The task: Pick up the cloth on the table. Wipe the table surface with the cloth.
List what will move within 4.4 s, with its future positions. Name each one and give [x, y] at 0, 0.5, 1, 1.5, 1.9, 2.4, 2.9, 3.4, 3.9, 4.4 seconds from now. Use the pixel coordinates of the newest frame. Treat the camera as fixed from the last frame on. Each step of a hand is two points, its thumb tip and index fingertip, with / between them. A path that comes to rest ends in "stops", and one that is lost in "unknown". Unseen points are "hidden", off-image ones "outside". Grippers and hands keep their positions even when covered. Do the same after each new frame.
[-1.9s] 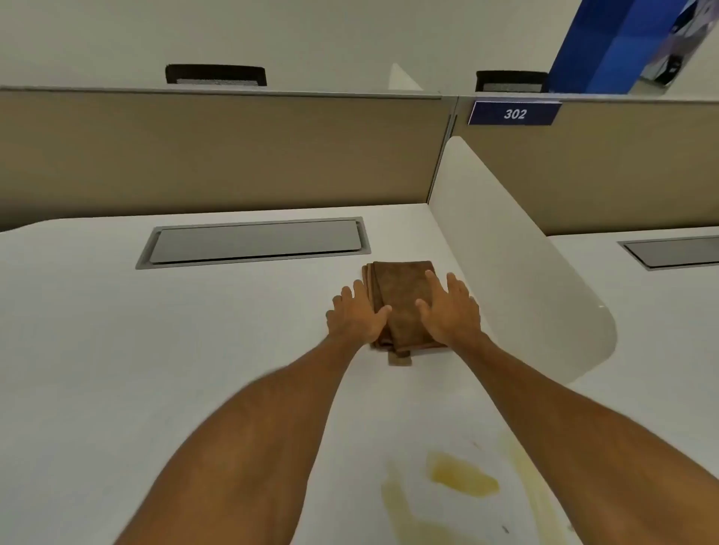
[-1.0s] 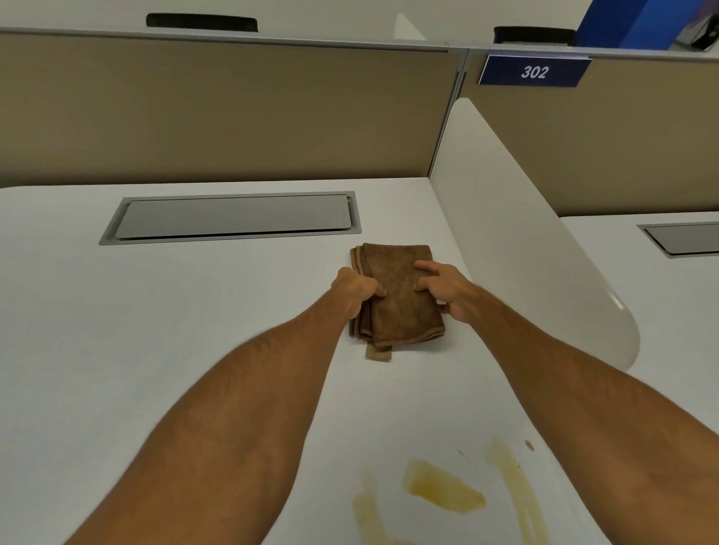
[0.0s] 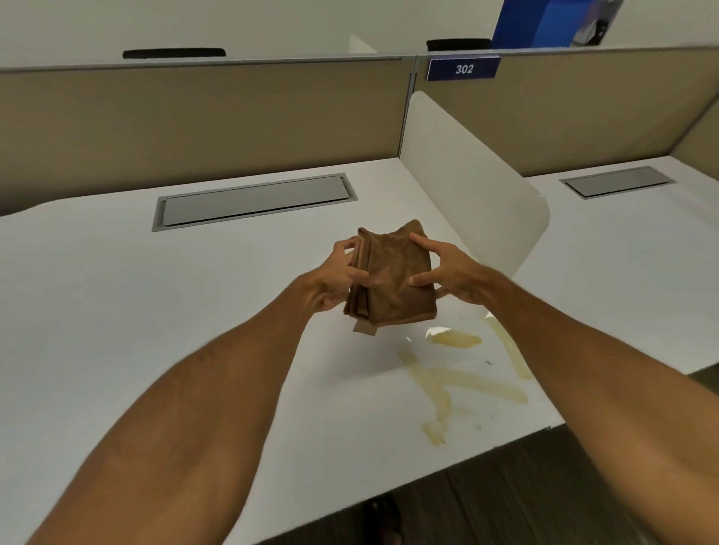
brown cloth: [392, 276] [410, 335] [398, 334] [399, 356] [393, 328] [413, 346] [467, 383] [451, 384] [478, 382] [520, 374]
left hand: [375, 287]/[361, 247] [381, 357]/[385, 320] [329, 347]/[317, 318] [322, 353]/[314, 320] [322, 352]/[313, 319] [323, 352]/[314, 320] [357, 352]/[339, 321] [374, 349]/[353, 318] [401, 339]/[377, 311] [418, 333]/[394, 306]
right hand: [407, 286]/[411, 242] [434, 350]/[421, 299] [387, 321]/[409, 295] [361, 362]/[377, 322] [361, 326]/[365, 295] [384, 350]/[390, 315] [446, 384]/[448, 347] [429, 382]/[429, 348] [447, 384]/[447, 348] [500, 379]/[492, 344]

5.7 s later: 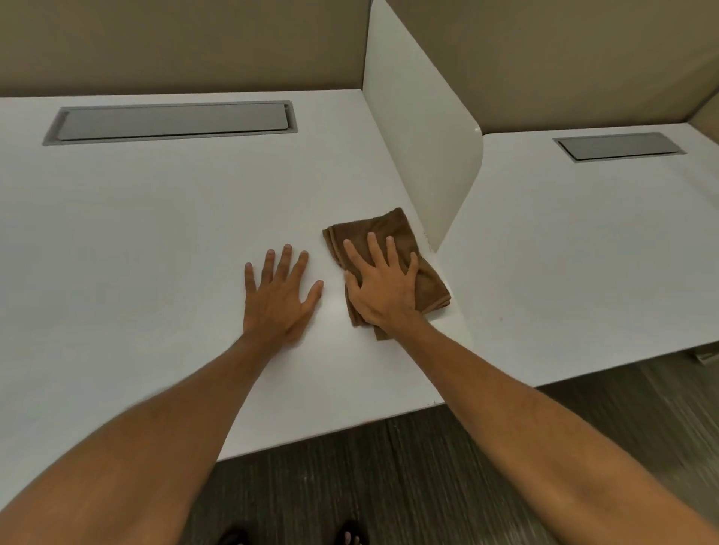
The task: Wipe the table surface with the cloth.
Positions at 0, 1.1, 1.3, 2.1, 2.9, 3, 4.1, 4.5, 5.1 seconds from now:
brown cloth: [385, 270] [416, 298] [411, 293] [425, 314] [438, 340] [436, 328] [462, 330] [449, 308] [448, 307]
left hand: [317, 282]/[301, 250] [315, 282]/[301, 252] [315, 282]/[301, 252] [315, 284]/[300, 252] [371, 294]/[354, 259] [373, 295]/[354, 259] [439, 284]/[411, 248] stops
right hand: [350, 269]/[353, 236] [382, 294]/[392, 260] [369, 278]/[383, 240] [393, 293]/[402, 257] [407, 312]/[418, 274] [407, 300]/[418, 264] [474, 292]/[457, 288] [454, 272]/[437, 270] [451, 273]/[437, 266]

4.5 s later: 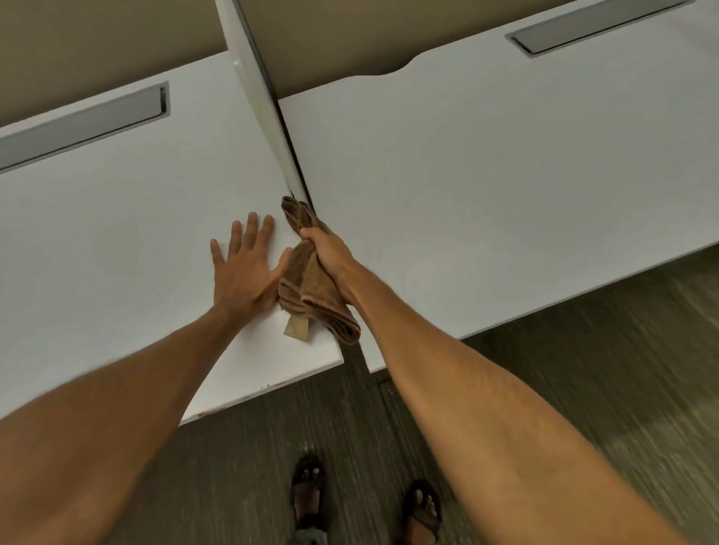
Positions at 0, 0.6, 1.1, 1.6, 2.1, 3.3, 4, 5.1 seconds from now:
brown cloth: [315, 274] [319, 273] [337, 324] [351, 369] [330, 388] [268, 413] [162, 455] [249, 421]
left hand: [291, 252]/[266, 216] [290, 251]/[265, 215] [289, 249]/[265, 217] [284, 249]/[265, 218] [261, 288]/[255, 248] [229, 315]/[223, 268] [206, 333]/[212, 285] [202, 330]/[209, 285]
right hand: [303, 234]/[299, 235] [304, 235]/[304, 229] [315, 279]/[314, 268] [335, 325]/[333, 310] [335, 341]/[327, 340] [273, 392]/[313, 372] [162, 434]/[212, 411] [250, 397]/[287, 376]

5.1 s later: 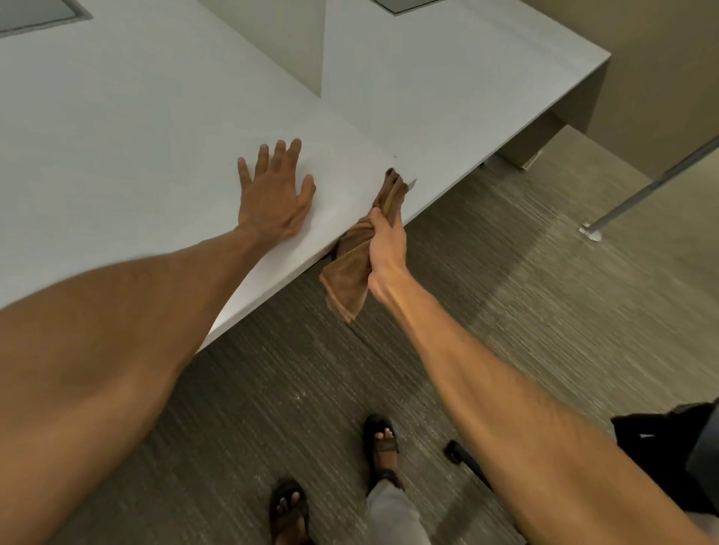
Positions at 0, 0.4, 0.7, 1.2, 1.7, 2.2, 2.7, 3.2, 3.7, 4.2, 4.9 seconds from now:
brown cloth: [362, 249] [297, 302] [264, 339] [352, 305] [293, 313] [365, 276] [405, 188] [375, 154] [410, 181] [365, 254] [300, 346]
left hand: [306, 176]/[292, 142] [288, 170]/[273, 131] [272, 186]/[255, 148] [259, 183]/[241, 150] [263, 184]/[244, 151] [262, 186]/[244, 153] [268, 186]/[244, 154] [272, 184]/[244, 152] [273, 183]/[245, 151] [272, 188]/[249, 155] [254, 183]/[229, 156]
right hand: [373, 212]/[382, 203] [309, 265]/[332, 243] [275, 304]/[294, 277] [372, 275]/[383, 258] [307, 273]/[329, 245] [378, 230]/[370, 218] [376, 167]/[364, 140] [344, 124]/[327, 104] [393, 144]/[384, 136] [383, 217]/[388, 204] [302, 300]/[307, 267]

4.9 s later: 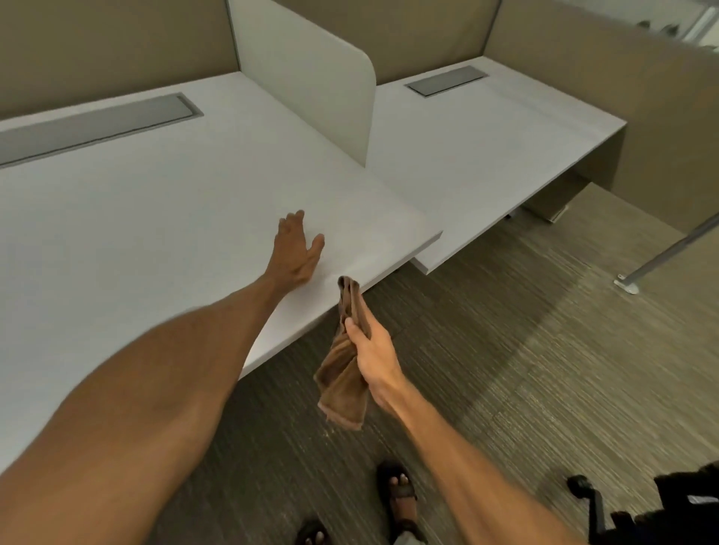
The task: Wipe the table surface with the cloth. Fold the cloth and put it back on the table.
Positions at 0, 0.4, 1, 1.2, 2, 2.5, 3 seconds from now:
brown cloth: [345, 360] [329, 291] [201, 173] [178, 116] [213, 107] [261, 101] [275, 145]
left hand: [316, 233]/[297, 213] [285, 177]/[298, 217] [184, 89]/[190, 93] [151, 52]/[164, 57] [162, 65]/[159, 60] [224, 74]/[222, 74] [262, 135]/[252, 123]
right hand: [349, 322]/[353, 297] [318, 241]/[328, 215] [212, 121]/[222, 62] [216, 98]/[210, 34] [235, 64]/[226, 54] [282, 63]/[273, 55] [275, 127]/[273, 116]

